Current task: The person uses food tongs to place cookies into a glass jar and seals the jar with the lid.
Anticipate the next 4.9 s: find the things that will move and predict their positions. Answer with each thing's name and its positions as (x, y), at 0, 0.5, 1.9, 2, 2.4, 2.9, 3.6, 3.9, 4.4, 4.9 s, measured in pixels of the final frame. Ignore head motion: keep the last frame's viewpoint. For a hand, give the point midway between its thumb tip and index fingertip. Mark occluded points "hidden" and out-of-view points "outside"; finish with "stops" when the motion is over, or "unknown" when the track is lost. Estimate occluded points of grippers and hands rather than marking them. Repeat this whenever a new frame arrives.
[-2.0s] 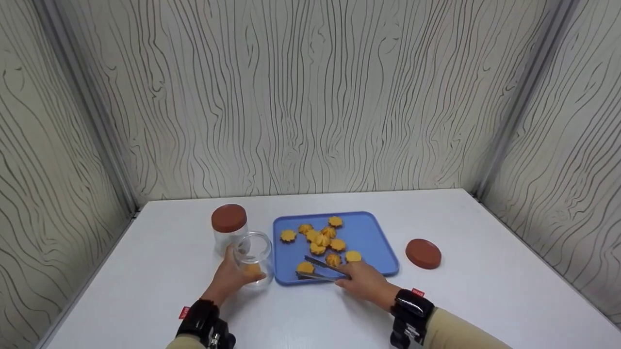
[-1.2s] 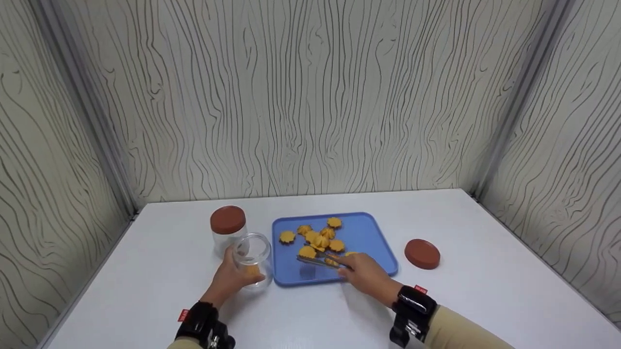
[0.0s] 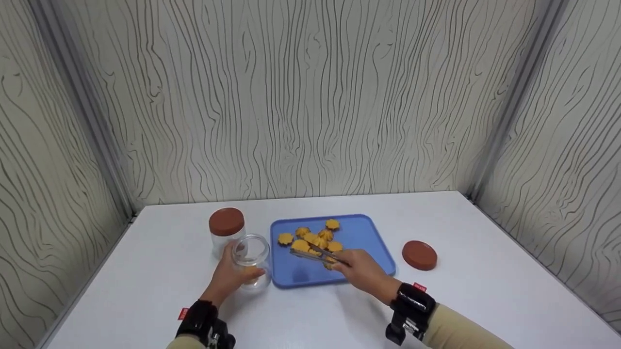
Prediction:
metal food tongs: (321, 256) (315, 250) (281, 247) (280, 248) (277, 247) (277, 247) (300, 243) (307, 245) (317, 247) (324, 249)
yellow flower-shaped cookie: (300, 246) (293, 241) (262, 239) (260, 239) (256, 238) hidden hidden hidden hidden hidden
right hand: (338, 275) (333, 271) (302, 266) (300, 265) (296, 264) (294, 262) (317, 257) (325, 259) (332, 271) (341, 267)

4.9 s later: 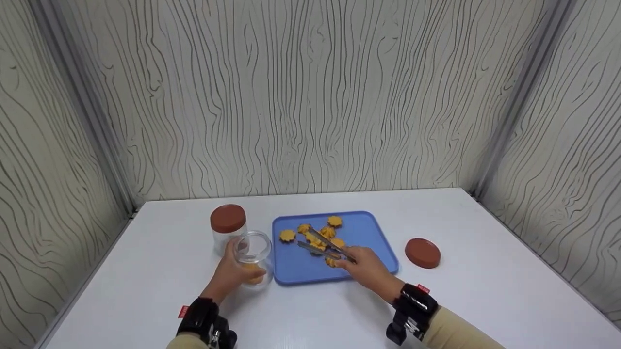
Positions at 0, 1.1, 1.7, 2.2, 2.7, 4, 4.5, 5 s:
metal food tongs: (327, 246) (335, 247) (336, 246) (335, 245) (336, 244) (326, 231) (313, 231) (299, 235)
yellow flower-shaped cookie: (321, 239) (321, 239) (321, 239) (321, 238) (321, 235) (302, 221) (288, 221) (273, 227)
right hand: (344, 264) (352, 265) (352, 264) (352, 266) (353, 265) (343, 252) (332, 253) (320, 256)

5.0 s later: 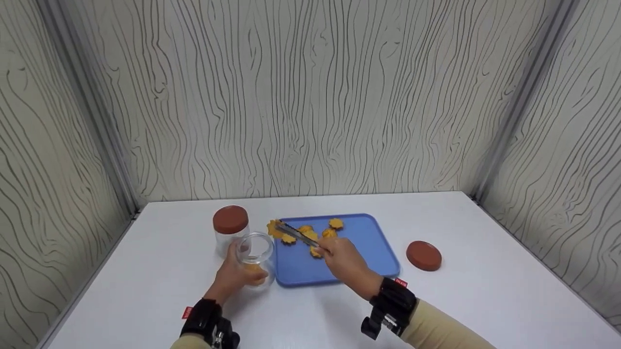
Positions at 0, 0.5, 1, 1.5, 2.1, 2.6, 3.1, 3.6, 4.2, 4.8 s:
metal food tongs: (301, 237) (287, 239) (284, 241) (306, 241) (318, 242) (322, 242) (328, 244) (331, 247) (334, 251) (333, 254)
yellow flower-shaped cookie: (276, 228) (262, 231) hidden hidden hidden hidden hidden hidden hidden hidden
right hand: (321, 257) (309, 256) (304, 259) (323, 258) (335, 258) (341, 259) (346, 262) (348, 265) stops

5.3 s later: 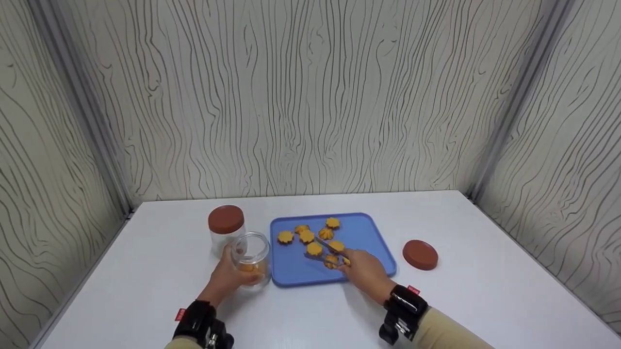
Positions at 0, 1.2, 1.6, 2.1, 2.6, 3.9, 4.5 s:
metal food tongs: (331, 253) (333, 252) (335, 249) (338, 246) (332, 246) (296, 245) (284, 247)
yellow flower-shaped cookie: (313, 249) (314, 244) (315, 241) (318, 237) (312, 235) (272, 234) (259, 236)
right hand: (347, 270) (348, 269) (350, 267) (353, 266) (350, 265) (315, 261) (302, 262)

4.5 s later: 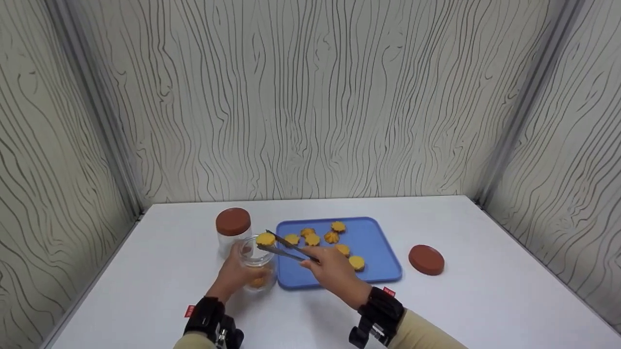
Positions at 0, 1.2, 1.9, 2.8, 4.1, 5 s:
metal food tongs: (289, 249) (299, 244) (309, 245) (324, 245) (326, 245) (331, 247)
right hand: (307, 265) (318, 260) (326, 262) (340, 263) (341, 267) (346, 267)

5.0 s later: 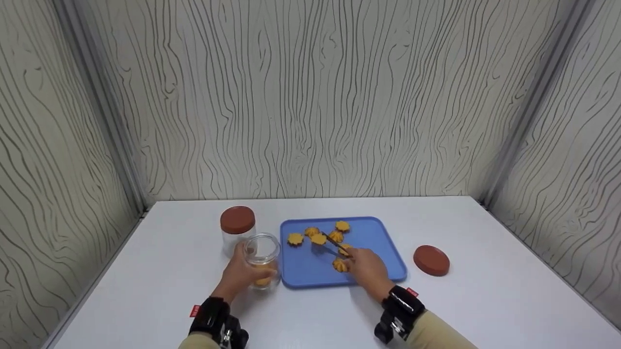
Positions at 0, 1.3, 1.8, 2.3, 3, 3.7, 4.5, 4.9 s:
metal food tongs: (335, 246) (339, 245) (336, 244) (329, 241) (314, 241) (295, 247) (286, 248) (283, 247)
yellow flower-shaped cookie: (318, 238) (321, 234) (317, 234) (307, 228) (289, 229) (272, 237) (262, 237) (259, 238)
right hand: (351, 266) (357, 263) (354, 263) (347, 259) (331, 258) (317, 264) (307, 264) (304, 262)

